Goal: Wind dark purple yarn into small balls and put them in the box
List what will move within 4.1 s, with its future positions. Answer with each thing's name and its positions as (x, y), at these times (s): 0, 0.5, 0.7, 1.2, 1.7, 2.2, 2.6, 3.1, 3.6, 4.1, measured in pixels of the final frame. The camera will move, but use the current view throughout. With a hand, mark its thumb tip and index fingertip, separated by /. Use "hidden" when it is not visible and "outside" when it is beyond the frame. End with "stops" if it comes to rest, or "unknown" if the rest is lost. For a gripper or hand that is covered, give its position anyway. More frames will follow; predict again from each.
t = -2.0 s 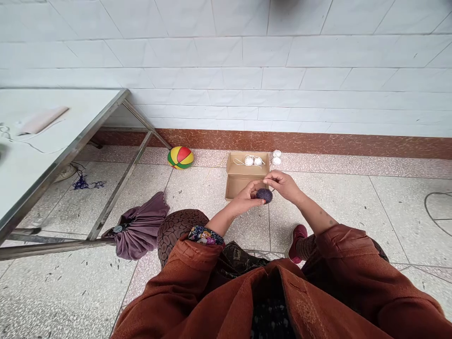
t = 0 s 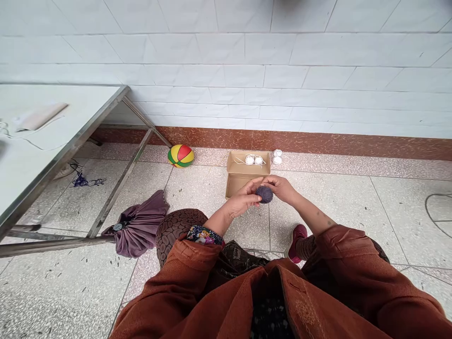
dark purple yarn ball: (264, 194) (252, 185) (258, 194) (250, 183) (264, 197) (252, 186) (255, 187) (264, 195) (251, 184) (252, 182)
left hand: (262, 200)/(265, 179) (256, 191)/(253, 182) (262, 202)/(262, 186) (252, 187)/(249, 179) (266, 207)/(267, 181) (257, 187)/(254, 181) (258, 187)/(256, 182) (266, 201)/(264, 181) (257, 187)/(253, 181) (255, 186)/(253, 173)
right hand: (262, 184)/(262, 188) (256, 198)/(258, 202) (258, 187)/(258, 190) (258, 192)/(259, 196) (260, 186)/(262, 188) (260, 195)/(259, 197) (259, 194)/(259, 196) (260, 184)/(261, 187) (259, 198)/(260, 203) (261, 186)/(263, 191)

